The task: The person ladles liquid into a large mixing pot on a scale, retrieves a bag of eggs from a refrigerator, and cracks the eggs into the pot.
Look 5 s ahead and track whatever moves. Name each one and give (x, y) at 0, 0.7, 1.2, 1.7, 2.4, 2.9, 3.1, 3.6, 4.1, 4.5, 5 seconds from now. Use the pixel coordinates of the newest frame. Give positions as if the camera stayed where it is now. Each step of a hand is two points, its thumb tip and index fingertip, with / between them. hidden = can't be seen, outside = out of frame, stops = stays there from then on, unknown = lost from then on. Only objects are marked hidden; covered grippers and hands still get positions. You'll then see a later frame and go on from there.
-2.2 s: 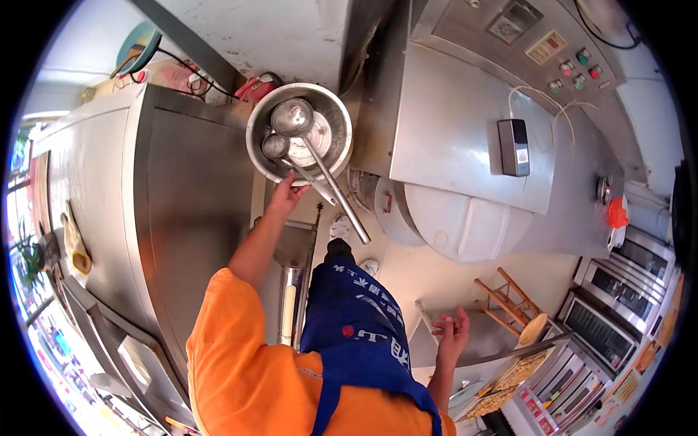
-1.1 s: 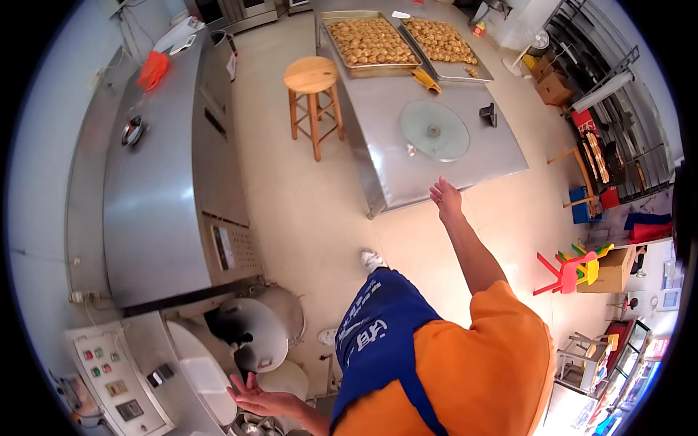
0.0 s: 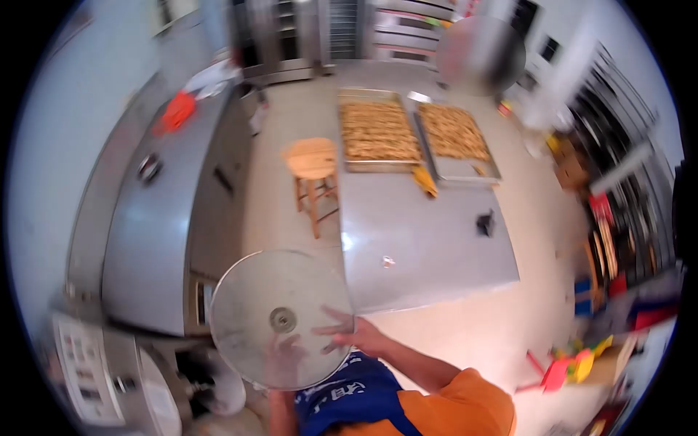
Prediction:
round glass lid: (282, 319) outside outside outside outside outside outside hidden hidden hidden hidden
stainless steel refrigerator door: (215, 207) (215, 207) (215, 207) (215, 207) (215, 207) (215, 207) (215, 207) (225, 207) (233, 206) stops
left hand: (267, 345)/(284, 335) outside outside outside outside (185, 300)/(191, 307) (205, 259)/(202, 258) (215, 159)/(216, 160) (239, 175)/(244, 171) stops
right hand: (335, 336)/(326, 307) outside/(215, 422) (210, 415)/(216, 407) (199, 419)/(208, 408) (218, 399)/(222, 381) (295, 277)/(302, 267) (292, 207)/(299, 202) (265, 131)/(267, 134) (238, 93)/(237, 97) (237, 92)/(236, 98) (251, 103)/(242, 110)

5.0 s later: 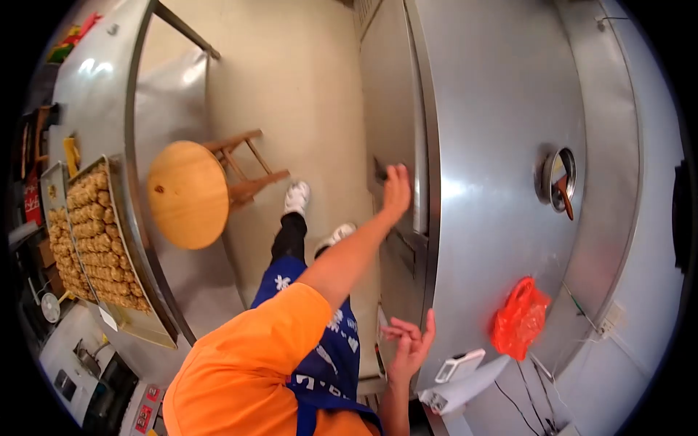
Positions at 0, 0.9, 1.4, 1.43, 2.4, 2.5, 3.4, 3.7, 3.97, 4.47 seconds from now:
stainless steel refrigerator door: (395, 120) (320, 137) (335, 123) (337, 123) (333, 115) (330, 113) (392, 188) (411, 214) (411, 214) hidden
clear plastic bag of eggs: hidden (437, 161) (452, 172) (452, 172) (412, 158) (397, 161) (464, 394) outside outside outside
left hand: (402, 165)/(398, 172) (280, 135)/(288, 143) (297, 139)/(304, 145) (297, 139)/(304, 145) (294, 138)/(303, 145) (294, 138)/(301, 147) (364, 247)/(359, 236) (371, 267)/(363, 261) (385, 259)/(378, 255) (378, 375)/(376, 368)
right hand: (406, 335)/(431, 312) (417, 167)/(439, 152) (446, 183)/(461, 191) (446, 184)/(460, 192) (430, 183)/(424, 176) (418, 188)/(411, 179) (435, 420)/(436, 419) outside outside outside

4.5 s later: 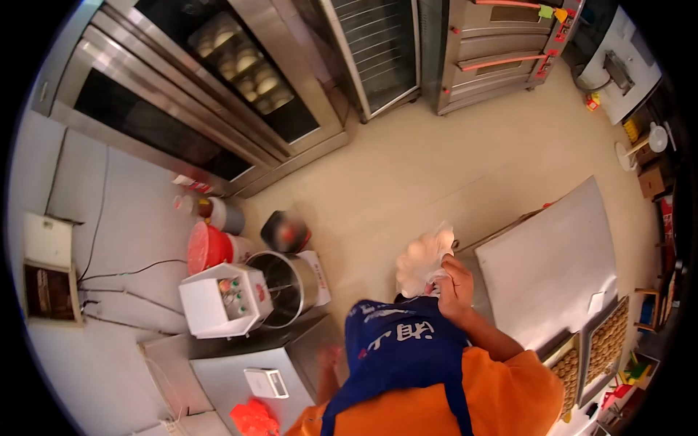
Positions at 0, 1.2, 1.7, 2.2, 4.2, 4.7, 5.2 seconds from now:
clear plastic bag of eggs: (423, 262) (595, 95) (613, 74) (621, 58) outside outside outside
left hand: (328, 342)/(332, 342) (468, 85)/(464, 88) (525, 87)/(520, 90) (569, 58)/(563, 56) outside outside outside
right hand: (439, 275)/(433, 285) (604, 106)/(598, 102) (627, 82)/(623, 81) (625, 62)/(623, 61) outside outside outside

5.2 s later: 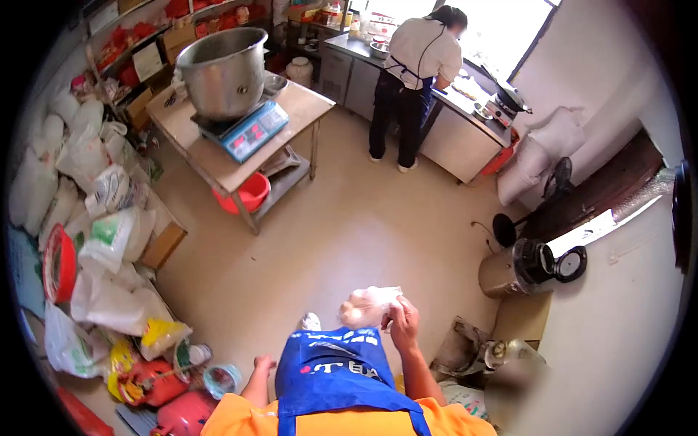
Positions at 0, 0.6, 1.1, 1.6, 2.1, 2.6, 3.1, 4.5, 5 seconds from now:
clear plastic bag of eggs: (368, 306) (341, 119) (302, 89) (289, 83) (286, 83) (289, 72) (287, 79) (291, 100) (291, 98)
left hand: (268, 352)/(270, 354) (272, 227)/(272, 231) (287, 123)/(282, 125) (287, 114)/(274, 110) (295, 86)/(287, 81) (294, 81)/(292, 78) (301, 88)/(300, 87) (293, 104)/(291, 106) (296, 105)/(292, 103)
right hand: (394, 304)/(386, 311) (352, 111)/(349, 116) (311, 75)/(314, 79) (292, 74)/(297, 78) (294, 81)/(296, 80) (301, 67)/(298, 65) (298, 72)/(293, 74) (301, 105)/(293, 104) (300, 102)/(290, 99)

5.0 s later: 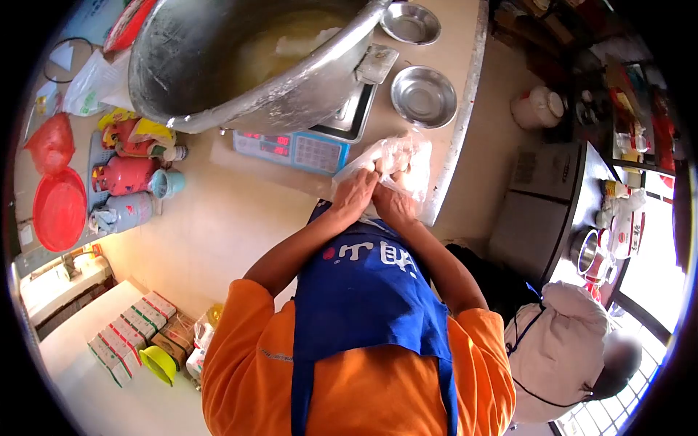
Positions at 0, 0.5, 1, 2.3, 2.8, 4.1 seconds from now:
pale egg: hidden (352, 176) (220, 95) outside outside outside
pale egg: hidden (397, 179) (458, 136) (272, 13) outside outside
left hand: (370, 186)/(374, 175) (361, 195)/(351, 162) (255, 135)/(217, 58) (213, 15)/outside (213, 9)/outside unknown
right hand: (375, 191)/(376, 169) (393, 191)/(403, 176) (450, 180)/(454, 85) outside (218, 3)/outside outside

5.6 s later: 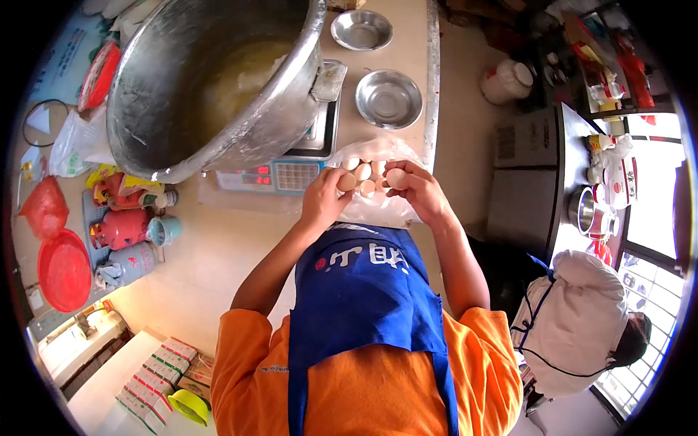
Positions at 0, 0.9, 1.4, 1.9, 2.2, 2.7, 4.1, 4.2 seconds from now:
pale egg: (397, 178) (172, 40) (160, 85) (149, 81) (153, 80) (148, 76) (172, 95) (174, 93)
light brown egg: (346, 182) (149, 101) (134, 124) (136, 112) (128, 111) (118, 109) (87, 125) (88, 124)
left hand: (351, 190)/(347, 175) (167, 102)/(158, 61) (154, 106)/(165, 70) (161, 90)/(149, 61) (155, 94)/(163, 68) (141, 105)/(154, 60) (121, 121)/(120, 82) (123, 119)/(122, 85)
right hand: (400, 169)/(387, 167) outside/(176, 47) (138, 72)/(170, 87) (167, 91)/(132, 64) (168, 82)/(148, 58) (179, 74)/(137, 66) (209, 104)/(130, 95) (208, 105)/(141, 95)

